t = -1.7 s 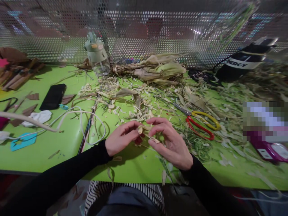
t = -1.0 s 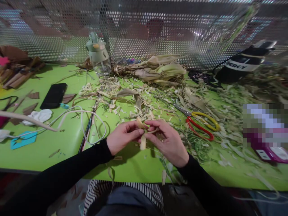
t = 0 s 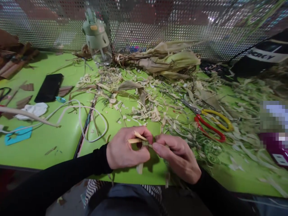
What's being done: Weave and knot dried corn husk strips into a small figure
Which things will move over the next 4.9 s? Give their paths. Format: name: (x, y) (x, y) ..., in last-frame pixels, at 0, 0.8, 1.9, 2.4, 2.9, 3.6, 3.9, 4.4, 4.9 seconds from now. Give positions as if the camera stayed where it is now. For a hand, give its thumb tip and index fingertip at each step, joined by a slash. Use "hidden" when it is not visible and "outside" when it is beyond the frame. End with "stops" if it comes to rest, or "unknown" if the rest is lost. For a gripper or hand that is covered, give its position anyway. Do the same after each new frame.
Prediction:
small knotted corn husk figure: (144, 142) (142, 124) (143, 121) (147, 125) (146, 123) (149, 126) (150, 127) (149, 127) (153, 129)
left hand: (148, 150)/(150, 146) (150, 129)/(145, 125) (145, 124)/(144, 118) (150, 130)/(146, 125) (146, 126)/(142, 120) (149, 133)/(148, 127) (152, 136)/(148, 131) (150, 129)/(148, 129) (151, 134)/(154, 132)
right hand: (153, 143)/(163, 156) (150, 135)/(147, 134) (149, 135)/(145, 132) (146, 135)/(146, 136) (150, 133)/(153, 126) (150, 132)/(155, 118) (151, 131)/(157, 116) (153, 130)/(153, 125) (157, 129)/(158, 129)

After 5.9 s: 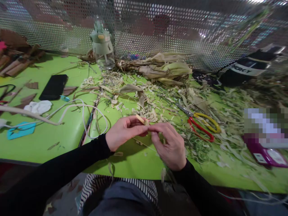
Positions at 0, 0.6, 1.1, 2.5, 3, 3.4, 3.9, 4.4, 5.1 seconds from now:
small knotted corn husk figure: (144, 122) (145, 124) (147, 130) (148, 131) (146, 139) (148, 132) (149, 132) (150, 132) (149, 134)
left hand: (149, 127)/(148, 124) (148, 129)/(145, 122) (154, 131)/(146, 127) (150, 129)/(143, 129) (150, 136)/(144, 136) (151, 140)/(144, 126) (153, 139)/(147, 129) (151, 138)/(148, 130) (150, 138)/(147, 133)
right hand: (154, 130)/(148, 129) (152, 127)/(150, 121) (150, 131)/(147, 129) (150, 131)/(153, 128) (147, 144)/(146, 143) (152, 135)/(155, 137) (154, 131)/(153, 130) stops

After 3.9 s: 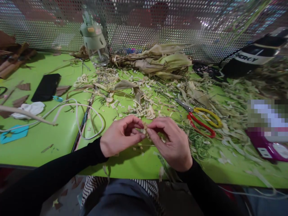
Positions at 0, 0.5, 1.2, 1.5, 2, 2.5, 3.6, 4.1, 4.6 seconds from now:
small knotted corn husk figure: (144, 130) (146, 130) (144, 133) (143, 130) (146, 121) (149, 122) (156, 122) (154, 118) (155, 116)
left hand: (149, 138)/(142, 127) (147, 137)/(143, 128) (145, 137)/(143, 131) (144, 133)/(142, 130) (145, 124)/(143, 121) (141, 112)/(145, 119) (156, 136)/(160, 130) (151, 127)/(151, 127) (156, 121)/(153, 131)
right hand: (150, 129)/(148, 129) (151, 129)/(150, 128) (150, 128)/(149, 128) (151, 133)/(148, 133) (146, 128)/(150, 118) (153, 119)/(154, 122) (149, 133)/(148, 118) (153, 116)/(154, 119) (158, 129)/(149, 113)

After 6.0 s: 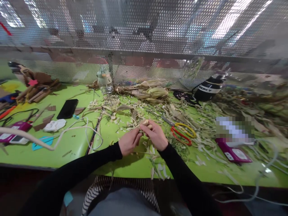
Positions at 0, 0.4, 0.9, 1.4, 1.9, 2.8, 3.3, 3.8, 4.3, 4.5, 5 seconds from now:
small knotted corn husk figure: (144, 125) (139, 124) (136, 118) (128, 116) (124, 114) (115, 111) stops
broad dried corn husk leaf: hidden hidden hidden hidden hidden (172, 100) (153, 114) (158, 105) (150, 120) (147, 120) (145, 122)
left hand: (143, 134)/(144, 136) (142, 128)/(142, 127) (134, 122)/(132, 129) (126, 125)/(129, 121) (134, 129)/(137, 130) (144, 131)/(147, 133) (153, 105)/(151, 107) (148, 115)/(156, 106) (150, 118)/(147, 123) (148, 117)/(145, 121) (148, 127)/(146, 129)
right hand: (140, 124)/(144, 128) (164, 122)/(161, 122) (175, 113)/(176, 116) (151, 120)/(152, 121) (167, 105)/(166, 108) (177, 101)/(177, 103) (159, 119)/(163, 122) (168, 114)/(168, 122) (149, 126)/(153, 131) (150, 128)/(153, 134) (151, 125)/(155, 132)

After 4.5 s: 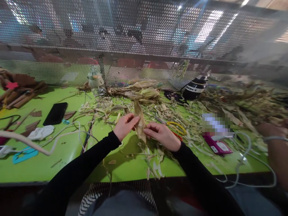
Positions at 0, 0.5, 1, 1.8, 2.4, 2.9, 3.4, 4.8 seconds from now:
broad dried corn husk leaf: (140, 121) (138, 123) (141, 120) (131, 117) (141, 123) (139, 122) (133, 123) (133, 116)
left hand: (141, 118)/(138, 123) (142, 128)/(140, 129) (143, 129)/(138, 131) (136, 121)/(135, 120) (143, 128)/(139, 127) (140, 130)/(138, 127) (135, 127)/(133, 123) (129, 116)/(131, 116)
right hand: (143, 129)/(147, 134) (144, 125)/(148, 133) (143, 128)/(145, 135) (199, 109)/(192, 116) (143, 127)/(143, 130) (140, 129)/(145, 136) (190, 122)/(187, 137) unknown

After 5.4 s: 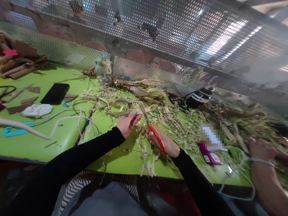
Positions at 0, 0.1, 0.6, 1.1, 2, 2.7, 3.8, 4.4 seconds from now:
scissors with red and yellow handles: (150, 126) (150, 128) (152, 128) (162, 126) (169, 133) stops
broad dried corn husk leaf: (139, 112) (138, 108) (140, 111) (136, 113) (142, 116) (143, 114) (141, 123) (136, 123)
left hand: (135, 111)/(137, 111) (133, 109)/(135, 109) (136, 113)/(138, 113) (139, 112)/(135, 114) (145, 121)/(140, 122) (142, 124)/(140, 121) (141, 127)/(137, 122) (142, 126)/(138, 121)
right hand: (149, 132)/(148, 136) (149, 135)/(149, 138) (150, 134)/(150, 138) (157, 131)/(164, 136) (145, 129)/(141, 128) (143, 122)/(144, 123) (142, 126)/(147, 125) (142, 126)/(146, 121)

